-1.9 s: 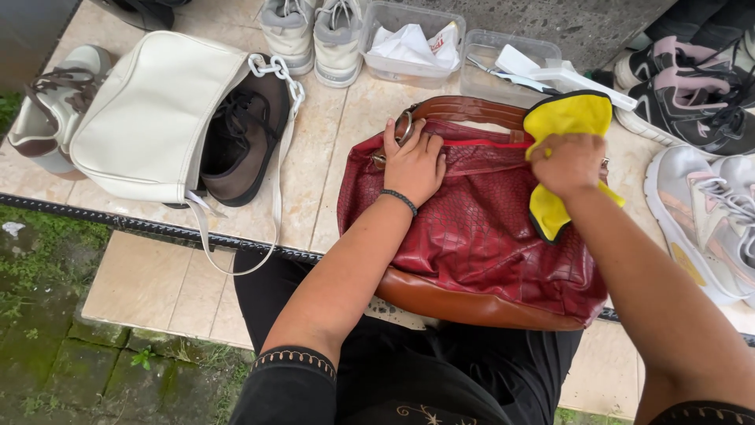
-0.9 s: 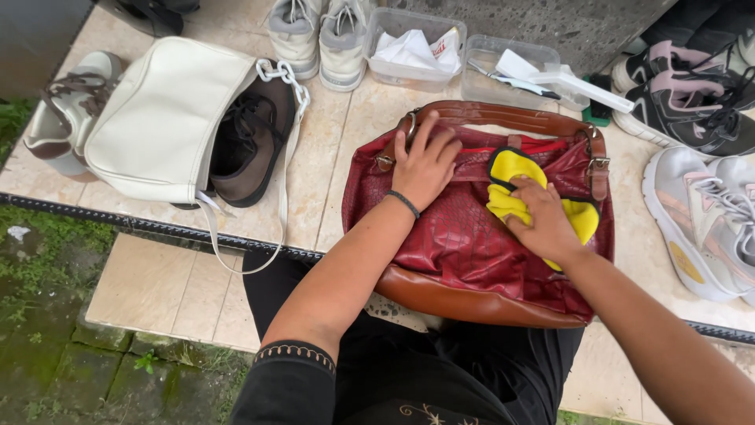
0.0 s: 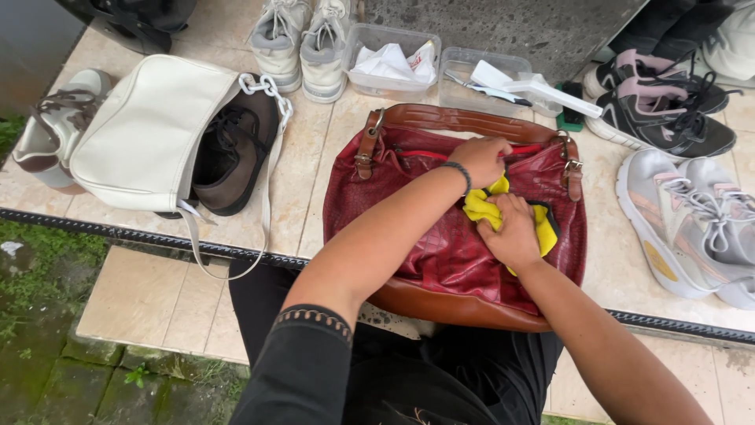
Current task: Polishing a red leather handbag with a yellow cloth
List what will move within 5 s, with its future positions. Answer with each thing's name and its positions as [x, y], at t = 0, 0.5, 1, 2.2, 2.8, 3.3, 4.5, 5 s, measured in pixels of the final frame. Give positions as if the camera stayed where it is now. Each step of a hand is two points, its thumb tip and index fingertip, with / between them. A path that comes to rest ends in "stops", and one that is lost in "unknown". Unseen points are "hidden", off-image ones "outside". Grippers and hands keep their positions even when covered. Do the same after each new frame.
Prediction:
yellow polishing cloth: [505, 215] [505, 212] [504, 213] [537, 191] [617, 176] [544, 190] [531, 186] [519, 181]
left hand: [504, 159]/[508, 154] [504, 143]/[504, 140] [544, 119]/[560, 110] [515, 135]/[525, 129] [501, 211]/[506, 187] [500, 217]/[502, 196] [457, 204]/[444, 173] [455, 203]/[444, 174]
right hand: [482, 223]/[489, 203] [481, 224]/[487, 204] [481, 223]/[487, 204] [559, 165]/[561, 148] [667, 156]/[696, 144] [519, 167]/[532, 162] [505, 160]/[533, 181] [485, 166]/[504, 161]

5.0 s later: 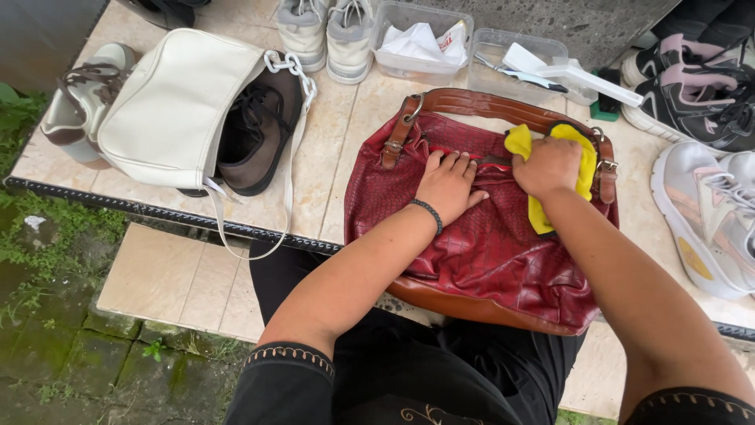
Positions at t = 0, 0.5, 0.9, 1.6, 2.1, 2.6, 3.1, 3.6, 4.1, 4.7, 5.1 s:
yellow polishing cloth: [552, 172] [519, 165] [529, 170] [460, 160] [449, 156] [476, 152] [462, 153] [481, 163] [478, 160] stops
left hand: [485, 193]/[474, 163] [457, 149]/[452, 132] [416, 131]/[389, 115] [407, 126]/[387, 114] [404, 127]/[385, 114] [401, 124]/[384, 114] stops
right hand: [518, 155]/[537, 151] [472, 158]/[479, 148] [481, 162]/[489, 153] [425, 128]/[424, 135] [415, 118]/[415, 117] [441, 132]/[445, 133] [417, 131]/[421, 137] [443, 142]/[453, 140] [445, 140]/[450, 139] [448, 137]/[451, 145] [448, 137]/[453, 146]

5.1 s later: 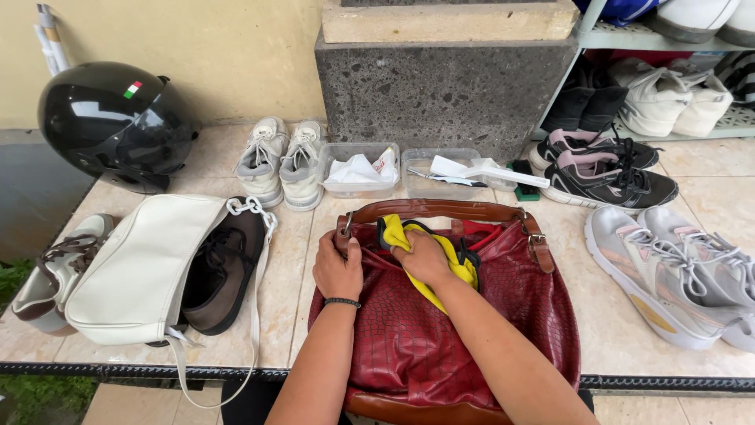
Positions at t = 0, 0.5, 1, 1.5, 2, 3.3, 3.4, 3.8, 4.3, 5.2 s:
yellow polishing cloth: [427, 259] [429, 258] [428, 262] [475, 254] [469, 258] [428, 276] [447, 276] [499, 263] [436, 264] [412, 255]
left hand: [352, 240]/[336, 234] [352, 238]/[337, 234] [352, 238]/[337, 233] [348, 236]/[335, 234] [348, 237]/[335, 233] [351, 240]/[337, 236] [351, 240]/[336, 236] [368, 245]/[331, 234] [354, 240]/[326, 232] [355, 240]/[327, 228]
right hand: [396, 245]/[404, 252] [397, 246]/[403, 251] [395, 248]/[404, 253] [444, 242]/[456, 244] [419, 239]/[439, 243] [387, 291]/[381, 271] [413, 292]/[407, 277] [481, 275]/[479, 261] [400, 275]/[390, 255] [378, 263]/[368, 243]

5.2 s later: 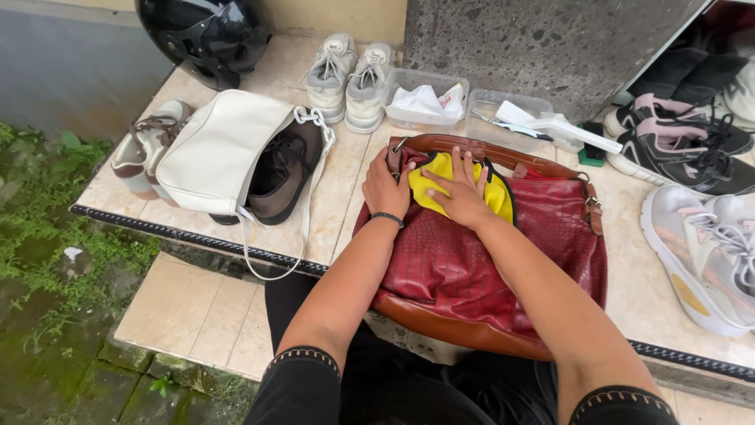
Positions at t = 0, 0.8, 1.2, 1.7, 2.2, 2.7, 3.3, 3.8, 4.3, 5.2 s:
yellow polishing cloth: [462, 189] [524, 206] [494, 200] [528, 206] [512, 206] [511, 202] [513, 204] [496, 200] stops
right hand: [428, 190]/[422, 170] [484, 208]/[484, 186] [457, 203]/[453, 186] [489, 210]/[492, 194] [475, 208]/[474, 188] [472, 204]/[474, 185] [474, 206]/[474, 187] [456, 202]/[456, 189] stops

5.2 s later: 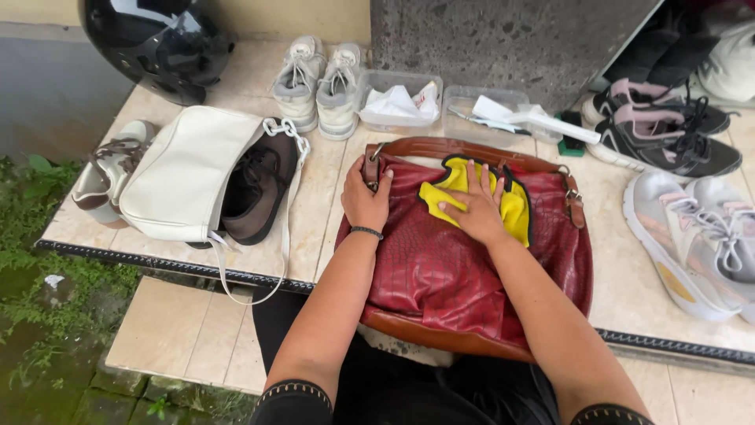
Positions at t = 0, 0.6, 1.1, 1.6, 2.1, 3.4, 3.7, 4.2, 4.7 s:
yellow polishing cloth: [477, 198] [480, 200] [444, 193] [504, 204] [434, 192] [445, 202] [432, 203] [436, 210] [444, 203]
left hand: [389, 171]/[361, 158] [391, 171]/[363, 159] [389, 173]/[363, 158] [390, 171]/[364, 157] [388, 172]/[363, 158] [366, 172]/[365, 157] stops
right hand: [439, 204]/[439, 190] [441, 205]/[441, 191] [405, 201]/[404, 187] [465, 210]/[466, 196] [398, 201]/[390, 177] [417, 206]/[416, 187] [394, 207]/[393, 166] [402, 219]/[399, 195] [413, 215]/[415, 200]

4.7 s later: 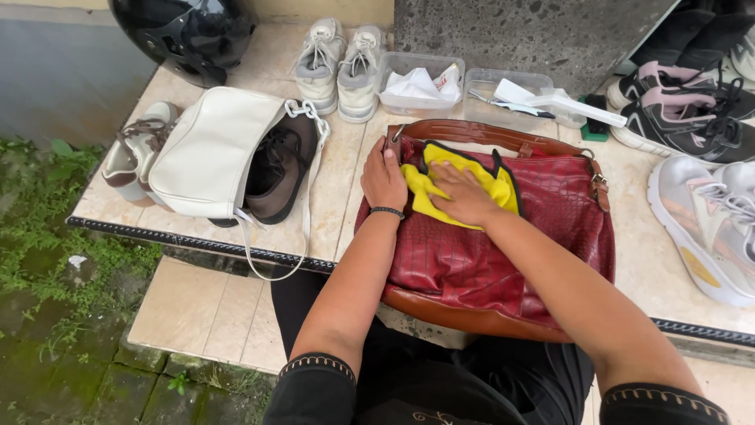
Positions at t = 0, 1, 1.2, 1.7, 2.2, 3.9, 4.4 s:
yellow polishing cloth: [460, 187] [556, 223] [585, 182] [553, 222] [577, 189] [605, 168] [534, 227]
left hand: [386, 151]/[382, 137] [409, 152]/[380, 137] [408, 154]/[381, 139] [408, 152]/[381, 138] [409, 152]/[381, 137] [407, 154]/[380, 138] [402, 155]/[375, 140]
right hand: [429, 198]/[430, 184] [540, 213]/[541, 193] [572, 184]/[605, 149] [536, 207]/[536, 200] [528, 199]/[551, 167] [698, 116]/[692, 118] [602, 202]/[582, 212]

